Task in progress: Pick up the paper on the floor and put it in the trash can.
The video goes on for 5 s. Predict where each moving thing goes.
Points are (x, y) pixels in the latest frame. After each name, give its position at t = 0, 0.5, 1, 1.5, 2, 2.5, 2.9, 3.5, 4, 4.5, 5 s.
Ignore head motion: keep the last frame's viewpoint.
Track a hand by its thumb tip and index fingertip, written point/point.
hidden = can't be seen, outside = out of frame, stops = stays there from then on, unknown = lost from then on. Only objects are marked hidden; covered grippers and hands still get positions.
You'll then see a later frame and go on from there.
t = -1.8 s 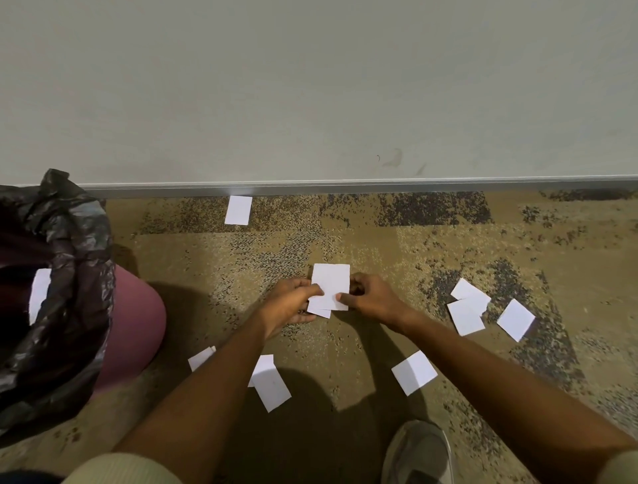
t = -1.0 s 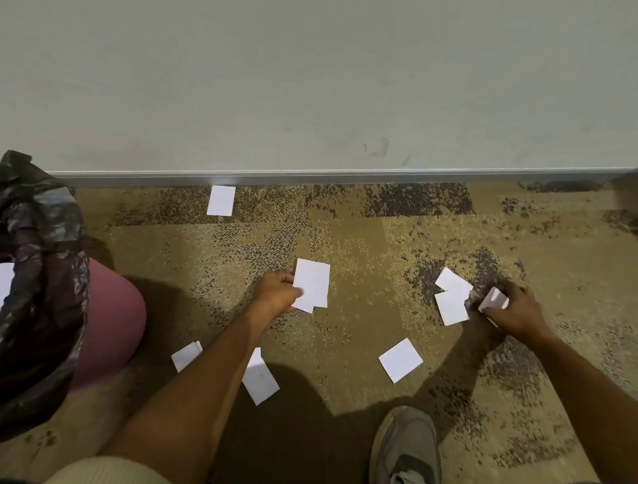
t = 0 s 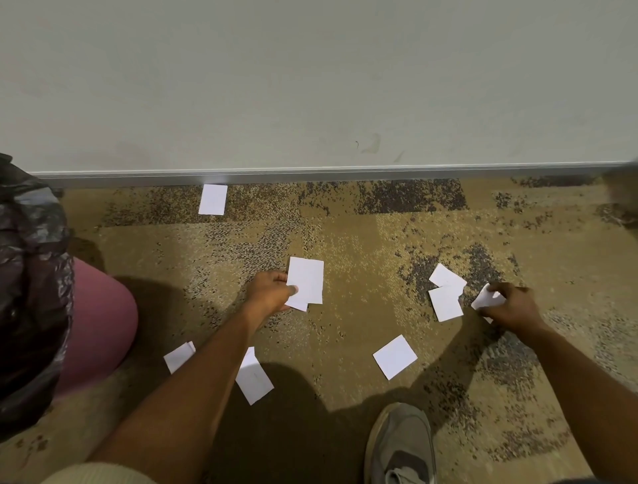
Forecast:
stack of white paper slips: (305, 282) (305, 282) (305, 282) (305, 282) (307, 283) (307, 282) (307, 282) (307, 282) (305, 283) (306, 278) (316, 267)
white paper slip: (487, 299) (431, 309) (427, 311) (406, 326) (406, 326) (395, 328) (391, 343) (380, 332) hidden hidden hidden
white paper slip: (448, 278) (444, 277) (433, 278) (383, 272) (318, 287) hidden hidden hidden hidden hidden hidden
white paper slip: (395, 356) (395, 356) (395, 356) (395, 356) (395, 356) (390, 358) (391, 359) (376, 338) (311, 277) hidden hidden
left hand: (293, 289)/(290, 281) (294, 290)/(291, 282) (294, 289)/(291, 282) (294, 290)/(291, 282) (292, 290)/(293, 282) (297, 280)/(296, 282) (297, 276)/(297, 279) (298, 279)/(295, 281) (287, 275)/(293, 278) (299, 282)/(297, 277) (285, 241)/(280, 247)
right hand: (474, 311)/(489, 294) (450, 292)/(454, 277) (416, 289)/(446, 280) (382, 284)/(387, 273) (353, 281)/(356, 267) (380, 387)/(391, 301) (388, 374)/(378, 315) (374, 342)/(371, 327) (309, 290)/(318, 265) (316, 274)/(330, 260) (320, 274)/(320, 268)

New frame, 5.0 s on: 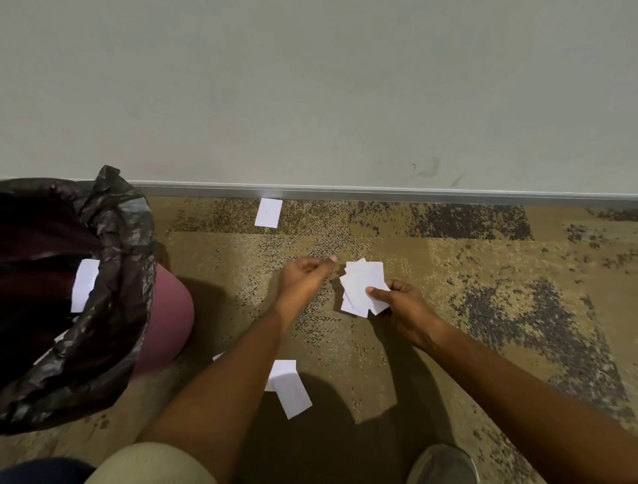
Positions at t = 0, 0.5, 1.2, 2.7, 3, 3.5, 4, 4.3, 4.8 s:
stack of white paper slips: (363, 287) (363, 295) (362, 297) outside outside (49, 271) hidden hidden hidden
white paper slip: (217, 356) (217, 356) (217, 356) (217, 356) (217, 356) (217, 356) (217, 356) (217, 356) (237, 385)
left hand: (335, 259)/(330, 264) (277, 215)/(249, 217) (272, 210)/(262, 210) outside outside (7, 333)/outside (193, 215)/(173, 191) (264, 269)/(264, 258) (251, 357)/(214, 324)
right hand: (367, 295)/(367, 289) (366, 298)/(369, 292) (365, 301)/(367, 294) outside (5, 231)/(15, 215) (72, 233)/(72, 188) (256, 254)/(254, 221) (296, 337)/(299, 302) (285, 410)/(288, 347)

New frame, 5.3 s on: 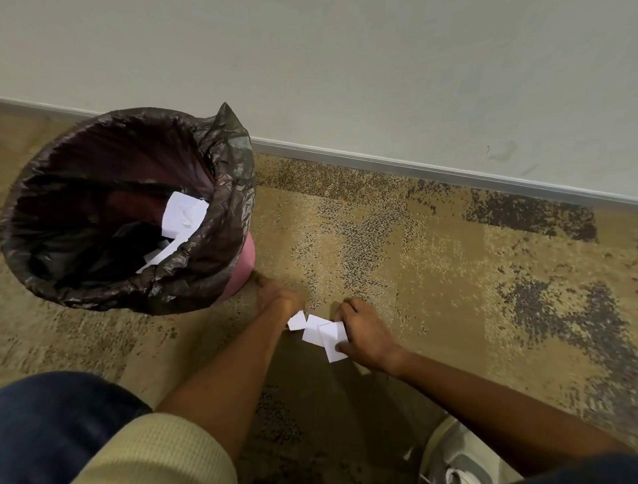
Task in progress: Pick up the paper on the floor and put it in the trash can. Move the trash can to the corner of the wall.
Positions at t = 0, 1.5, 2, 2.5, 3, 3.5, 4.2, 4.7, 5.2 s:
pink trash can with black liner: (130, 212) (130, 212) (130, 212) (130, 212) (130, 212) (124, 219) (121, 215) (107, 205) outside
white paper slip: (296, 320) (266, 16) (59, 98) (115, 201) hidden hidden hidden hidden hidden
white paper slip: (316, 330) (306, 38) (136, 104) hidden hidden hidden hidden hidden hidden
white paper slip: (335, 341) outside (119, 63) (147, 183) hidden hidden hidden hidden hidden
left hand: (297, 302)/(259, 279) (304, 6)/outside (118, 76)/(119, 84) (145, 187)/(143, 193) (145, 191)/(136, 194) (13, 186)/(1, 195) outside/(10, 201) outside/(33, 221) outside
right hand: (337, 346)/(338, 319) (326, 18)/(328, 1) (140, 84)/(146, 69) (177, 151)/(161, 136) (205, 145)/(195, 142) (231, 151)/(223, 159) (215, 93)/(222, 119) (212, 183)/(212, 186) (176, 53)/(177, 78)

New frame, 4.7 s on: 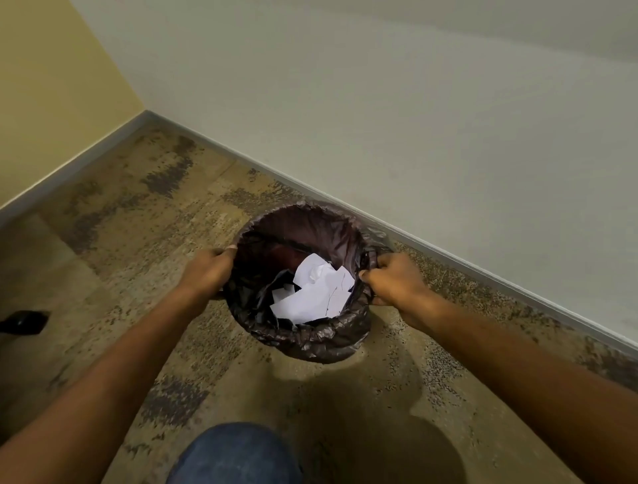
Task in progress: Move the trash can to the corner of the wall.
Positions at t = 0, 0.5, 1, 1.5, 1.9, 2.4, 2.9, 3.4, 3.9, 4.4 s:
pink trash can with black liner: (299, 279) (320, 258) outside hidden hidden hidden hidden outside outside outside
left hand: (236, 244)/(242, 263) (192, 180)/(232, 217) unknown
right hand: (363, 279)/(360, 278) (398, 228)/(391, 241) unknown

